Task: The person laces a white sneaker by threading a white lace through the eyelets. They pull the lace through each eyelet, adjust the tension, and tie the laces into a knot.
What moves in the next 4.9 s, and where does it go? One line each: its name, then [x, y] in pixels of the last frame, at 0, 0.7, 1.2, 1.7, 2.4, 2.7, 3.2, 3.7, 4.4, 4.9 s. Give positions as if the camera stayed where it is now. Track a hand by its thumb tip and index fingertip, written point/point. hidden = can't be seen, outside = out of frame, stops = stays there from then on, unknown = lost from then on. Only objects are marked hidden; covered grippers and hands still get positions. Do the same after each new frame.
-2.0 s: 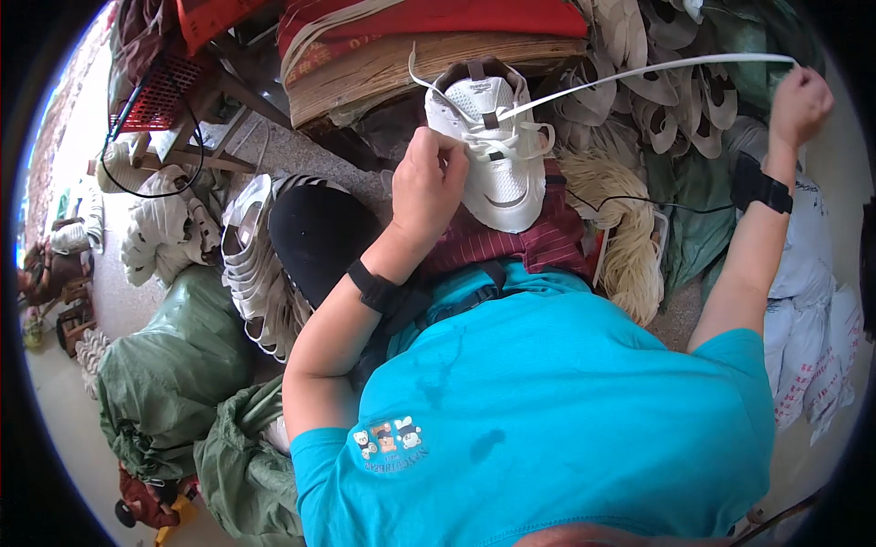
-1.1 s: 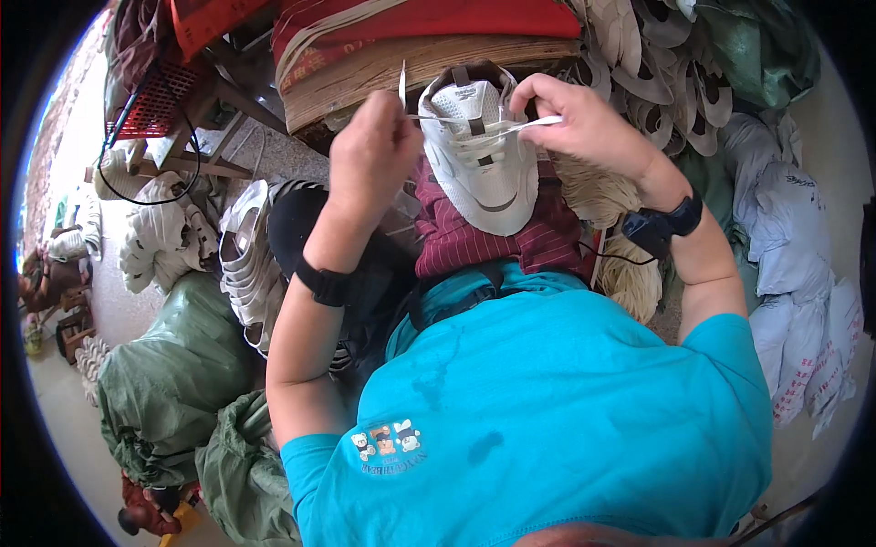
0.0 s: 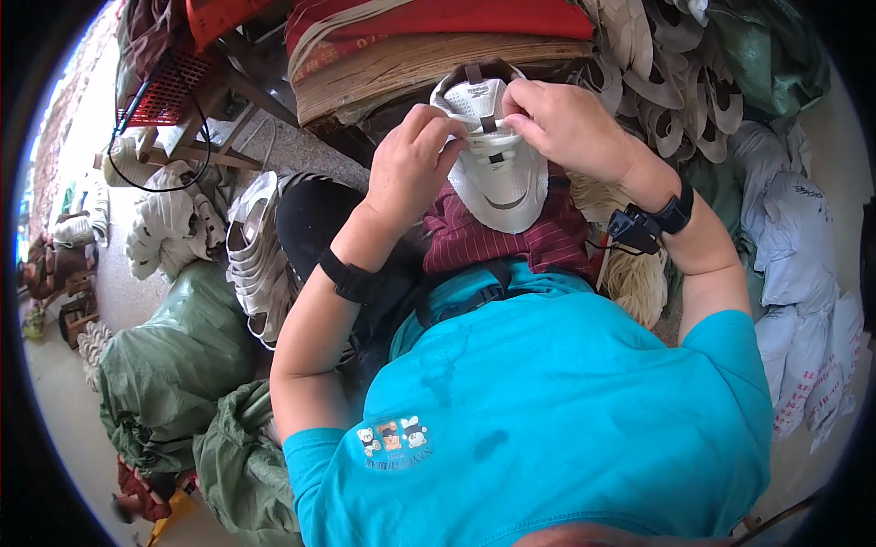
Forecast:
left hand: [459, 147]/[458, 135] [461, 142]/[460, 132] [451, 135]/[437, 123] [404, 120]/[396, 113] [425, 141]/[411, 151] [424, 148]/[417, 152] [444, 133]/[440, 142] [437, 119]/[430, 138] [451, 121]/[445, 110] [441, 144]/[438, 134]
right hand: [512, 120]/[519, 111] [505, 115]/[516, 113] [527, 142]/[525, 127] [515, 124]/[516, 118] [499, 121]/[514, 121] [534, 73]/[529, 87] [510, 137]/[503, 122] [497, 113]/[506, 116] [492, 101]/[493, 105] [507, 134]/[510, 134]

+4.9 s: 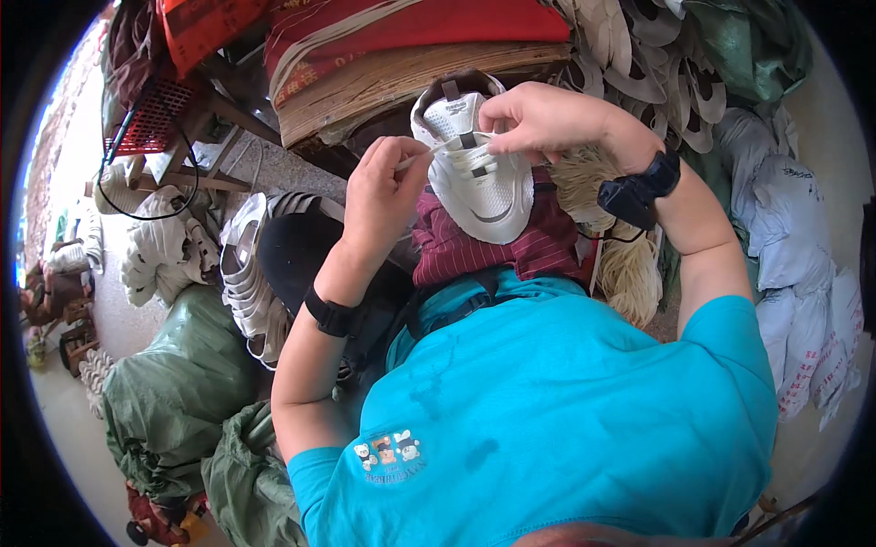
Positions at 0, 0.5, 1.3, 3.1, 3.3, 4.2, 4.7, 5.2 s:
white shoelace: [471, 150] [467, 147] [466, 145] [489, 145] [477, 148] [488, 145] [490, 145] [449, 150]
left hand: [424, 159]/[421, 150] [382, 171]/[382, 165] [207, 217]/[204, 207] [427, 147]/[432, 128] [439, 142]/[434, 139] [478, 129]/[482, 111] [484, 131]/[487, 119] [405, 53]/[432, 58]
right hand: [489, 145]/[492, 144] [493, 125]/[492, 121] [662, 117]/[654, 103] [628, 97]/[620, 87] [534, 119]/[524, 115] [514, 130]/[492, 101] [517, 130]/[508, 106] [490, 118]/[483, 125]

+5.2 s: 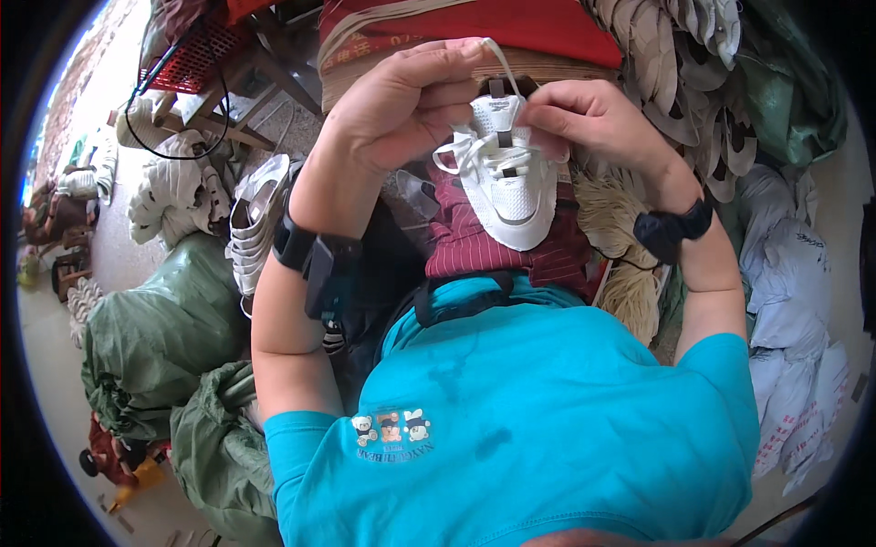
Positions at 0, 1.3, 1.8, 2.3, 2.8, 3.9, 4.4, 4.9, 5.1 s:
white sneaker upper: [508, 170] [505, 166] [502, 167] [506, 170] [500, 170] [538, 161] [561, 153] [523, 191] [507, 198]
white shoelace: [489, 148] [511, 141] [508, 142] [509, 145] [511, 146] [504, 151] stops
left hand: [472, 45]/[496, 56] [449, 129]/[455, 130] [454, 137]/[450, 139] [466, 125]/[452, 120] [464, 125]/[466, 112] [280, 211]/[285, 210] [272, 182]/[281, 174] [414, 200]/[414, 184] [419, 198]/[418, 188]
right hand: [535, 125]/[526, 131] [560, 122]/[561, 120] [550, 124]/[560, 124] [548, 117]/[550, 107] [538, 127]/[543, 118] [540, 98]/[529, 106] [544, 87]/[525, 103] [532, 109]/[517, 97] [528, 114]/[520, 99]

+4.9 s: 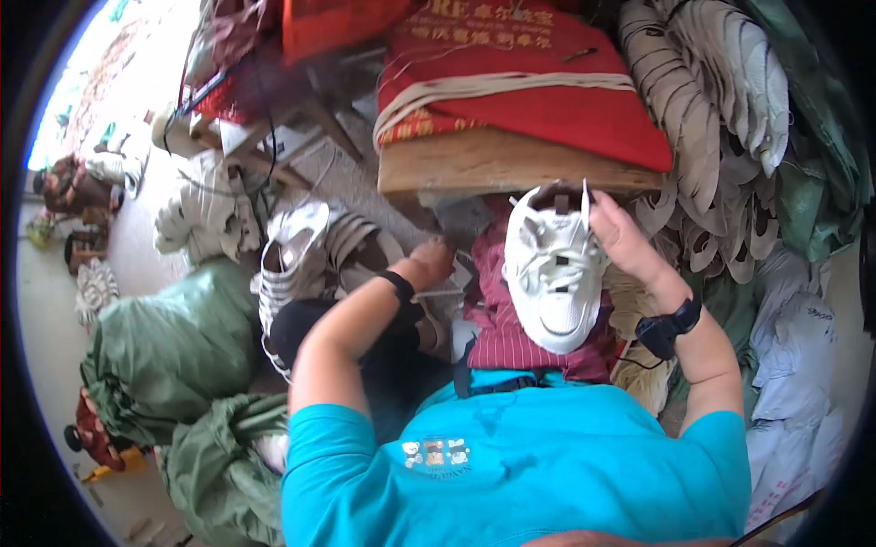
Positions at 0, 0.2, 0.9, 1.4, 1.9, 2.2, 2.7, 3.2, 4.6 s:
white sneaker upper: hidden hidden [404, 273] [554, 248] [577, 284] [573, 279] [561, 263] stops
bunch of white shoelaces: [500, 83] [500, 83] [500, 83] [500, 83] [500, 83] [500, 83] [500, 83] [524, 82] [685, 322]
left hand: [449, 266]/[450, 250] [452, 260]/[451, 250] [354, 256]/[343, 255] [579, 300]/[578, 287] [544, 202]/[529, 164] [557, 225]/[538, 186] [469, 151]/[461, 138] [382, 105]/[372, 90] [578, 276]/[600, 268]
right hand: [586, 212]/[570, 192] [580, 214]/[572, 193] [575, 197]/[567, 188] [583, 220]/[566, 205] [587, 206]/[588, 159] [588, 209]/[586, 165] [581, 210]/[590, 175] [585, 143]/[592, 123] [739, 349]/[737, 348]

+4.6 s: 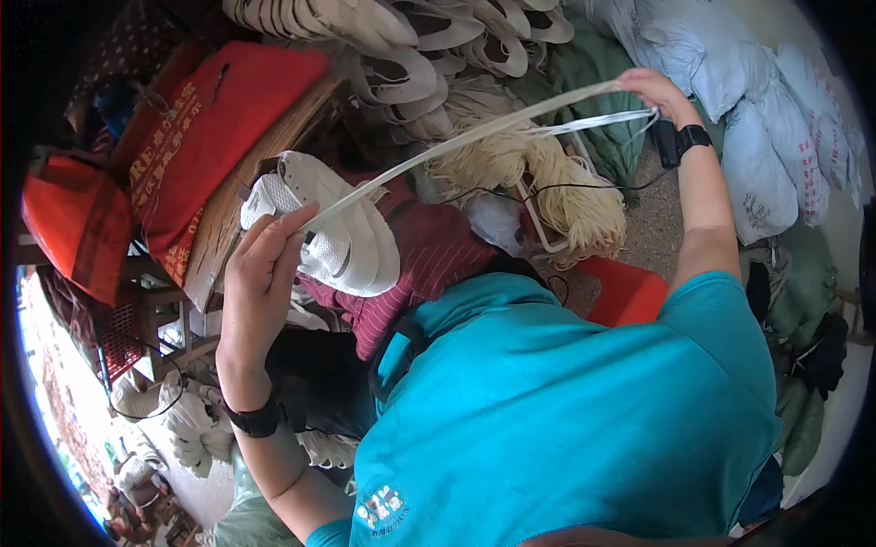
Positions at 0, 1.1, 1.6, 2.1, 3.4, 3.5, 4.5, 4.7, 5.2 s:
white shoelace: hidden hidden [349, 242] [363, 184] hidden hidden [378, 186] [358, 138] [394, 139]
left hand: [294, 243]/[306, 214] [259, 305]/[261, 289] [348, 255]/[319, 192] [335, 274]/[333, 239] [305, 301]/[309, 276] [304, 302]/[308, 277] [380, 207]/[389, 170] [297, 247]/[320, 239] [348, 240]/[317, 168]
right hand: [618, 83]/[618, 85] [535, 143]/[533, 136] [354, 224]/[349, 227] [386, 129]/[380, 132] [545, 140]/[549, 139] [546, 139]/[549, 140] [362, 133]/[344, 137] [451, 22]/[442, 20] [415, 126]/[394, 129]

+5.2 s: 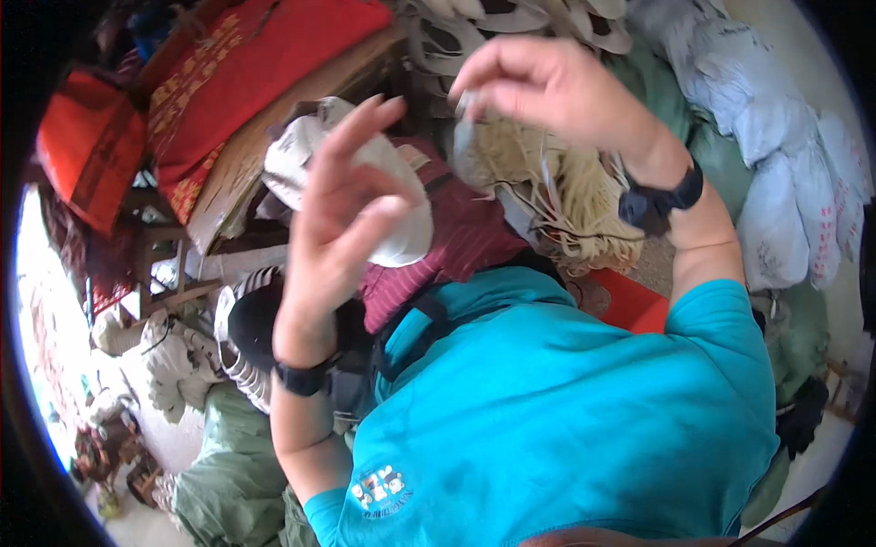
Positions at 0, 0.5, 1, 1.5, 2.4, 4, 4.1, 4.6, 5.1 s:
white sneaker upper: [322, 157] [322, 157] [322, 157] [341, 178] [339, 179] [348, 185] stops
white shoelace: [468, 104] [424, 161] [372, 211] [355, 184] [359, 190] [439, 150] [450, 149] [382, 169] [367, 181]
left hand: [399, 198]/[378, 114] [369, 244]/[379, 242] [374, 215]/[379, 227] [360, 211]/[344, 188] [370, 211]/[345, 192] [284, 215]/[299, 197] [299, 216]/[318, 203] [306, 214]/[306, 203] [336, 212]/[324, 216]
right hand: [494, 96]/[470, 93] [502, 73]/[486, 64] [378, 199]/[362, 197] [376, 168]/[373, 161] [365, 184]/[368, 173] [593, 88]/[587, 83] [616, 99]/[612, 94] [402, 110]/[391, 102] [382, 159]/[395, 165]

